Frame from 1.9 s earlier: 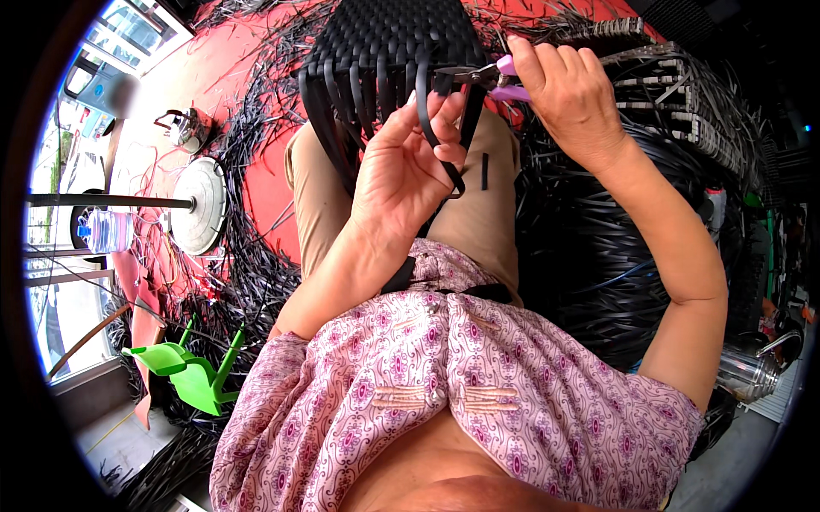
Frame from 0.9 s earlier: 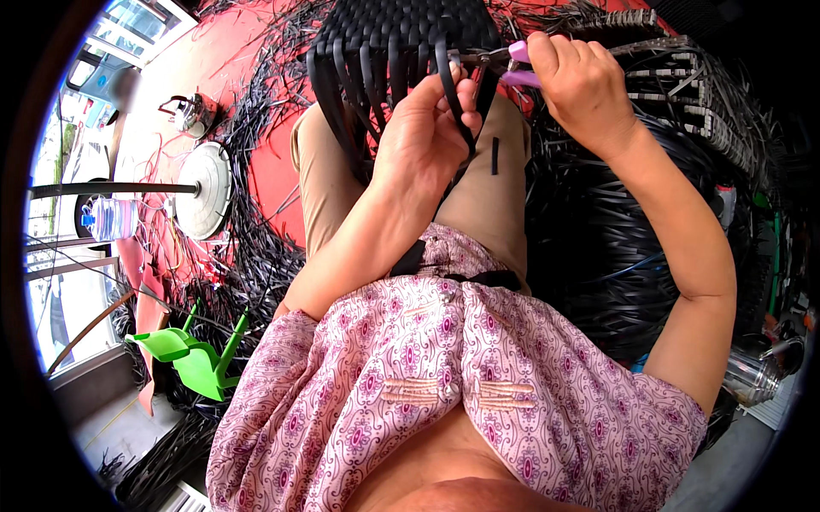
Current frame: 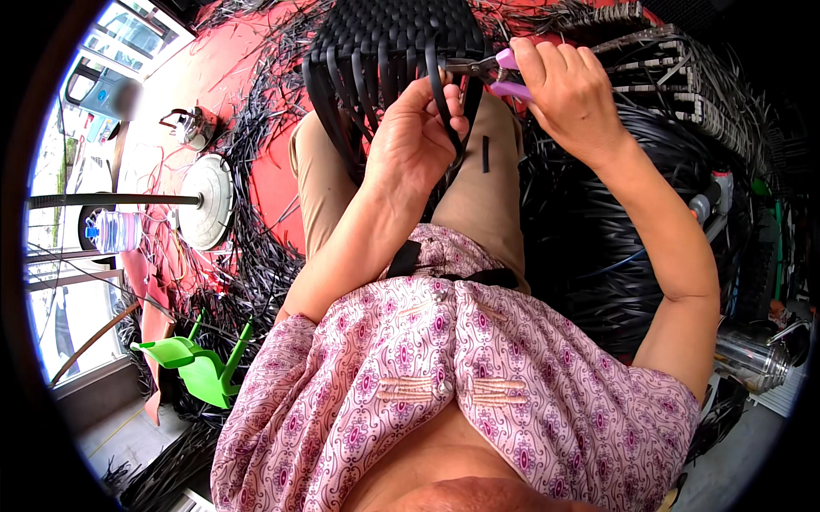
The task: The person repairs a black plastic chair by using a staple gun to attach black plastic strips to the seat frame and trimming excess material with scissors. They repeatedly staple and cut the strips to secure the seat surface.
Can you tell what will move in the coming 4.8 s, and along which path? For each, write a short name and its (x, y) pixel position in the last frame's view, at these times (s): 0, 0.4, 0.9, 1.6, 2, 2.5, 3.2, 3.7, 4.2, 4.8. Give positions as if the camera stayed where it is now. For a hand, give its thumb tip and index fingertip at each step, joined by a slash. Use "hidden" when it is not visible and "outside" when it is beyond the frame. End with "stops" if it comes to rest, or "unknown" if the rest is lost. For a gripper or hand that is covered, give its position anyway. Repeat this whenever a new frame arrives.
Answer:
pink-handled scissors: (489, 69) (496, 70) (495, 69) (520, 71) (511, 70) (511, 72) (516, 106) (542, 156) (649, 154) (489, 86)
black woven chair frame: (391, 46) (390, 46) (393, 46) (378, 61) (369, 58) (365, 55) (371, 53) (376, 57) (381, 61) (384, 58)
left hand: (433, 76)/(439, 77) (428, 78)/(439, 80) (429, 79)/(443, 81) (466, 73)/(474, 91) (458, 71)/(471, 83) (454, 67)/(468, 78) (464, 73)/(477, 80) (491, 111)/(506, 122) (509, 144)/(505, 156) (429, 100)/(434, 90)
right hand: (526, 67)/(529, 51) (537, 70)/(533, 48) (534, 72)/(532, 46) (542, 80)/(533, 42) (537, 81)/(527, 39) (535, 82)/(524, 37) (523, 128)/(534, 90) (522, 191)/(550, 147) (615, 238)/(590, 123) (476, 136)/(465, 74)

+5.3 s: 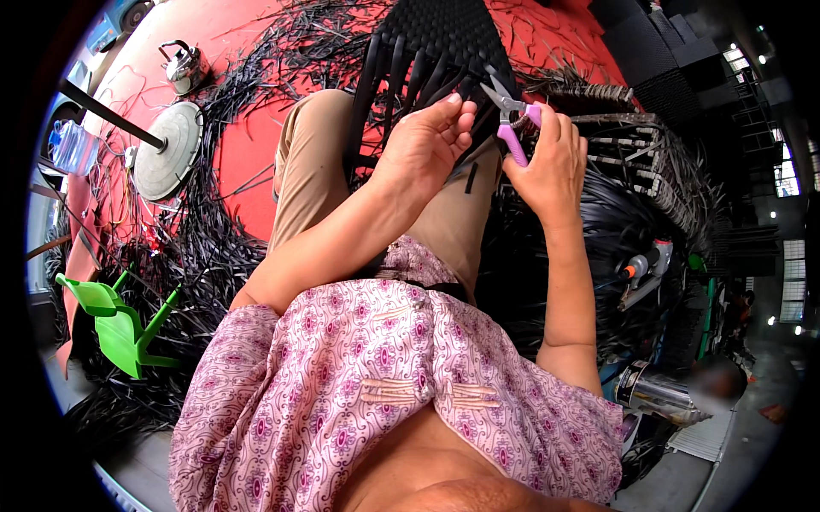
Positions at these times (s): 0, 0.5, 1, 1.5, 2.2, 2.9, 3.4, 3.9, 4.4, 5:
pink-handled scissors: (512, 114) (504, 97) (497, 91) (496, 94) (499, 97) (492, 98) (493, 91) (485, 88) (480, 85) (511, 97)
left hand: (453, 98)/(459, 101) (458, 94)/(462, 97) (455, 93)/(457, 95) (452, 94)/(453, 96) (431, 102)/(430, 87) (445, 88)/(442, 99) (443, 81)/(430, 93) (441, 80)/(441, 88) (441, 85)/(440, 94) (444, 117)/(433, 110)
right hand: (513, 148)/(539, 106) (535, 108)/(535, 77) (522, 92)/(534, 79) (516, 96)/(531, 100) (517, 139)/(534, 84) (500, 115)/(529, 80) (500, 111)/(528, 71) (504, 97)/(516, 69) (506, 80)/(518, 78) (523, 120)/(545, 95)

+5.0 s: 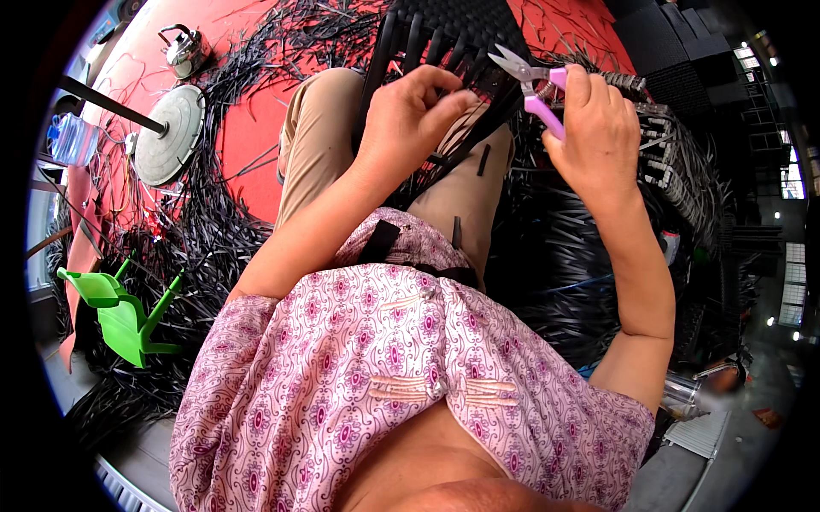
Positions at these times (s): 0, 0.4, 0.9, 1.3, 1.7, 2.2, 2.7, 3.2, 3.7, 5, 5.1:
pink-handled scissors: (534, 82) (493, 73) (494, 61) (488, 60) (483, 53) (484, 50) (479, 48) (479, 93) (484, 57) (477, 58) (474, 54)
left hand: (464, 99)/(452, 91) (437, 82)/(423, 69) (440, 56)/(445, 72) (436, 49)/(447, 60) (434, 52)/(445, 63) (435, 55)/(444, 67) (436, 58)/(445, 72) (449, 89)/(450, 111) (422, 68)/(417, 59) (416, 47)/(421, 63) (416, 43)/(423, 61)
right hand: (545, 107)/(569, 83) (501, 90)/(531, 73) (506, 78)/(536, 60) (512, 55)/(529, 57) (510, 46)/(526, 42) (518, 50)/(523, 42) (515, 50)/(522, 37) (508, 97)/(509, 70) (517, 86)/(529, 56) (495, 70)/(516, 40) (498, 64)/(514, 38)

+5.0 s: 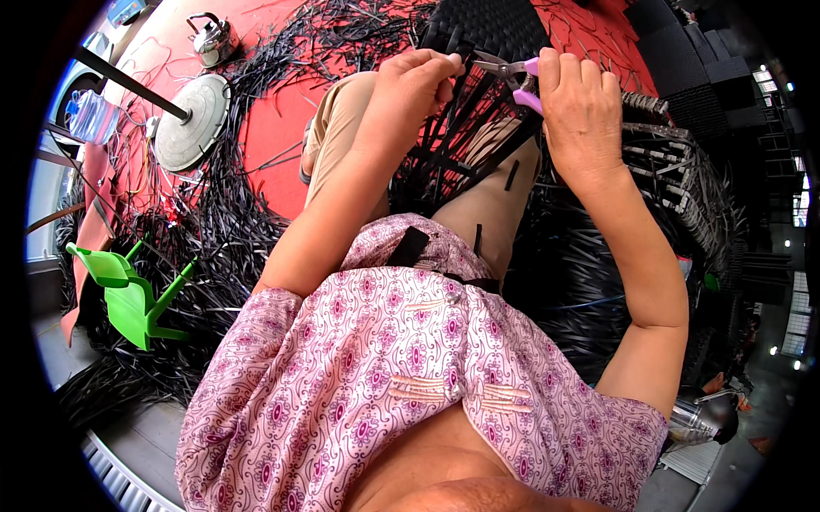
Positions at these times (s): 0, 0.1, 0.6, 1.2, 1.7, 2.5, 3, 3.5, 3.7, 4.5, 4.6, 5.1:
pink-handled scissors: (515, 76) (513, 71) (498, 62) (508, 83) (486, 63) (482, 59) (480, 64) (643, 204) (662, 278) (631, 340) stops
black woven chair frame: (479, 51) (481, 50) (481, 44) (481, 51) (484, 46) (482, 39) (477, 40) (493, 64) (493, 64) (504, 46) (492, 42) (427, 77)
left hand: (458, 60)/(462, 75) (459, 56)/(463, 73) (458, 57)/(466, 74) (472, 98)/(454, 108) (445, 69)/(444, 84) (441, 53)/(447, 64) (442, 54)/(447, 67) (396, 103)/(399, 103) (375, 61)/(382, 67) (446, 6)/(432, 12) (438, 15)/(426, 18) (329, 127)/(330, 119)
right hand: (532, 88)/(554, 61) (535, 83)/(553, 60) (532, 64)/(539, 52) (538, 99)/(546, 79) (517, 91)/(531, 64) (515, 76)/(525, 58) (515, 76)/(521, 64) (607, 220)/(671, 212) (631, 274)/(675, 290) (593, 102)/(573, 94) (564, 79)/(541, 72) (480, 115)/(467, 126)

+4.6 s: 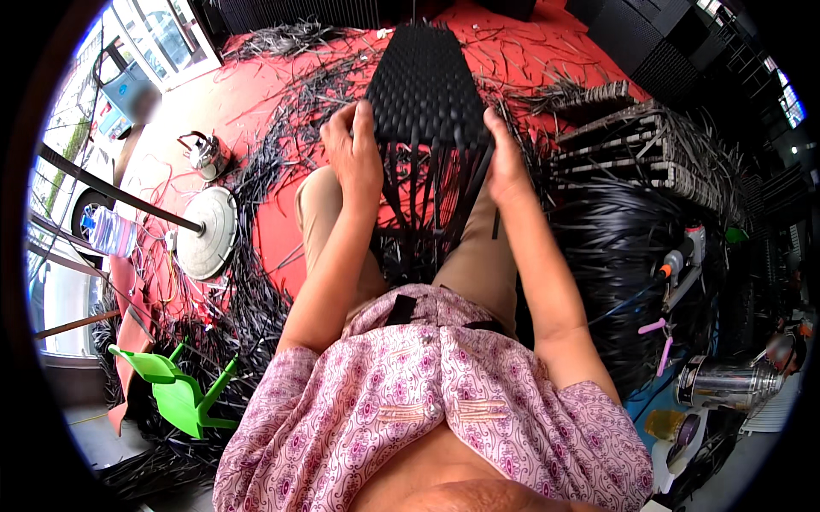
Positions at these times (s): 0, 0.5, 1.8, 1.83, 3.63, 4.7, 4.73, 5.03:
black woven chair frame: (425, 109) (388, 157) (406, 94) (399, 91) (377, 161) (380, 132) stops
left hand: (364, 108)/(361, 110) (317, 226)/(317, 218) (386, 37)/(364, 46) (387, 33)/(364, 41) (291, 148)/(331, 163) (284, 137)/(285, 118) (281, 141)/(278, 119) (509, 327)/(511, 313)
right hand: (498, 116)/(478, 117) (443, 177)/(438, 189) (434, 89)/(433, 96) (431, 89)/(431, 95) (428, 109)/(407, 111) (462, 107)/(440, 110) (467, 110)/(445, 111) (457, 151)/(453, 155)

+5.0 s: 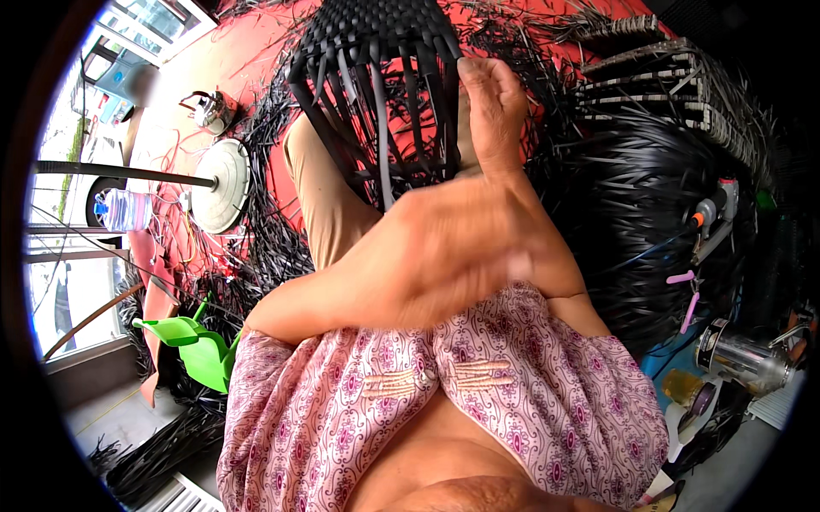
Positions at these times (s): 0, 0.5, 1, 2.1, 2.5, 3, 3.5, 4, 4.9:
black woven chair frame: (374, 58) (393, 49) (387, 45) (382, 52) (376, 57) (371, 51) (375, 55) (397, 49) (366, 55)
left hand: (527, 266)/(531, 248) (433, 59)/(465, 79) (438, 31)/(462, 44) (447, 58)/(457, 78) (444, 60)/(467, 74) (443, 44)/(467, 61) (449, 65)/(463, 85) (431, 57)/(441, 64) (448, 63)/(463, 86)
right hand: (466, 64)/(463, 70) (453, 95)/(443, 102) (474, 97)/(467, 101) (551, 145)/(543, 136) (545, 150)/(539, 140) (534, 157)/(531, 146) (535, 163)/(532, 155) (690, 174)/(709, 178) (724, 197)/(727, 201)

